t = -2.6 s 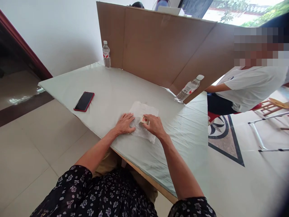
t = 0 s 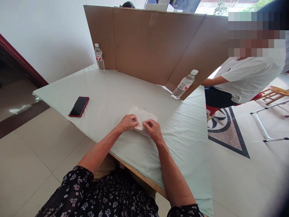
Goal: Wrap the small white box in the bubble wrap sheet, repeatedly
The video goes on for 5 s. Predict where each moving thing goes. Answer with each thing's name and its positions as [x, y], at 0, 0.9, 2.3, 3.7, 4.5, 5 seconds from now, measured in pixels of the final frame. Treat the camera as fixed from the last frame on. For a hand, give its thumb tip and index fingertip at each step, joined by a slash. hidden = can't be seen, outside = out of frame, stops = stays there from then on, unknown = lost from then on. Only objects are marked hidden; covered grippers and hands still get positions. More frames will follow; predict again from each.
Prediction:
left hand: [138, 123]/[136, 124] [136, 124]/[135, 125] [128, 124]/[126, 124] [138, 127]/[139, 127] [138, 128]/[140, 125] [140, 127]/[141, 125]
right hand: [144, 123]/[144, 125] [140, 128]/[139, 127] [137, 129]/[135, 124] [150, 131]/[155, 126] [147, 125]/[155, 118] [147, 126]/[154, 116]

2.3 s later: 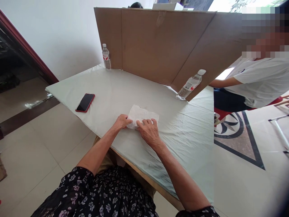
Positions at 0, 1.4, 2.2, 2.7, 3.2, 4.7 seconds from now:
translucent bubble wrap sheet: [142, 118] [148, 122] [149, 121] [147, 118] [147, 118] [145, 118]
left hand: [131, 121]/[129, 122] [141, 125]/[141, 125] [140, 126]/[142, 123] [142, 125]/[143, 124] [141, 125]/[144, 125] [140, 125]/[140, 123]
right hand: [139, 127]/[137, 122] [152, 130]/[158, 126] [149, 123]/[158, 118] [149, 125]/[157, 115] [147, 120]/[155, 114] [148, 124]/[151, 115]

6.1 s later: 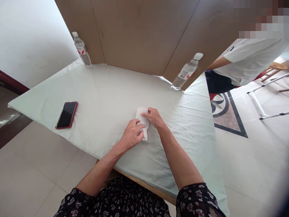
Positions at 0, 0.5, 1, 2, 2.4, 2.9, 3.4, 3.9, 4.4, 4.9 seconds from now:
translucent bubble wrap sheet: [143, 122] [141, 126] [139, 131] [141, 126] [140, 125] [139, 127] [138, 129] stops
left hand: [140, 131]/[145, 126] [139, 129]/[138, 124] [139, 131]/[138, 125] [140, 127]/[138, 130] [138, 129]/[133, 116] [138, 132]/[138, 123] [139, 133]/[137, 121] [138, 131]/[137, 125] [138, 132]/[134, 115] [137, 128]/[133, 115]
right hand: [140, 113]/[143, 113] [140, 120]/[141, 121] [141, 133]/[139, 133] [139, 132]/[141, 117] [140, 131]/[146, 118] [139, 131]/[138, 122] [138, 131]/[135, 128] [138, 128]/[138, 116] [141, 122]/[141, 115] [138, 121]/[137, 114]

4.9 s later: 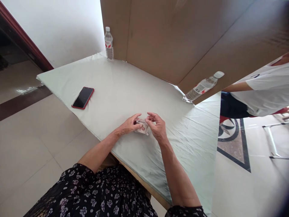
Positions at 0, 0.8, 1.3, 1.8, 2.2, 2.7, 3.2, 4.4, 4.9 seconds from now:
small white box with red logo: [143, 128] [143, 127] [145, 122] [144, 122] [145, 122] [145, 121] [146, 125] hidden [149, 124]
translucent bubble wrap sheet: [143, 126] [143, 126] [145, 122] [144, 122] [145, 122] [145, 121] [146, 122] [150, 119] [149, 118]
left hand: [143, 126]/[142, 114] [142, 122]/[143, 114] [141, 125]/[141, 111] [142, 127]/[141, 112] [144, 125]/[143, 112] [141, 123]/[140, 111] [144, 126]/[142, 112] [145, 126]/[142, 121] [131, 118]/[131, 116]
right hand: [146, 119]/[146, 113] [140, 131]/[145, 116] [143, 127]/[149, 114] [150, 123]/[150, 118] [148, 125]/[147, 121] [150, 123]/[149, 120] [151, 113]/[149, 114] [157, 121]/[153, 123] [170, 122]/[170, 121]

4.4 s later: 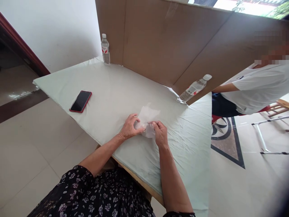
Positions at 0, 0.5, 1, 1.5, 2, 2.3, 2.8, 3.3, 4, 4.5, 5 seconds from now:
small white box with red logo: hidden [146, 125] [146, 125] [146, 124] [178, 138] [177, 138] [177, 138] [177, 138] [156, 127] [145, 128] [144, 128]
translucent bubble wrap sheet: [147, 121] [146, 119] [146, 119] [143, 126] stops
left hand: [142, 127]/[139, 122] [129, 120]/[129, 118] [136, 125]/[137, 113] [136, 137]/[138, 129] [132, 135]/[136, 128] [135, 137]/[140, 124] [137, 136]/[140, 126] [134, 141]/[137, 128] [133, 136]/[135, 129] [134, 136]/[135, 128] [129, 145]/[136, 140]
right hand: [154, 122]/[150, 124] [166, 122]/[166, 121] [154, 127]/[153, 124] [146, 129]/[146, 120] [175, 138]/[180, 132] [149, 136]/[152, 126] [147, 138]/[149, 131] [154, 137]/[154, 133] [155, 131]/[159, 122] [145, 132]/[148, 123] [145, 132]/[147, 123]

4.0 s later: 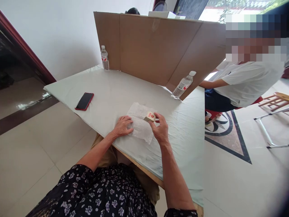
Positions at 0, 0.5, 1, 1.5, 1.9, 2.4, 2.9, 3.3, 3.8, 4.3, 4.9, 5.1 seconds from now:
small white box with red logo: [150, 118] [142, 121] [142, 121] [141, 120] [142, 120] [142, 122] hidden hidden hidden hidden [144, 124] [144, 123]
translucent bubble wrap sheet: [140, 122] [140, 122] [140, 122] [142, 116] [143, 114] [144, 117] [143, 114] [142, 116] [142, 115] [146, 115] [147, 119] [148, 118]
left hand: [132, 129]/[133, 123] [133, 129]/[134, 122] [129, 137]/[134, 131] [137, 118]/[138, 120] [139, 120]/[138, 118] [140, 119]/[139, 120] [139, 118]/[137, 119] [130, 116]/[128, 114] [132, 118]/[129, 118] [139, 118]/[141, 120] [141, 123]/[143, 121] [142, 123]/[143, 123]
right hand: [150, 122]/[153, 114] [143, 125]/[145, 117] [143, 125]/[144, 117] [146, 124]/[148, 118] [146, 120]/[147, 123] [145, 120]/[146, 122] [143, 123]/[141, 121] [140, 125]/[138, 121] [140, 124]/[138, 122] [140, 124]/[140, 121] [150, 124]/[157, 120] [150, 122]/[156, 116]

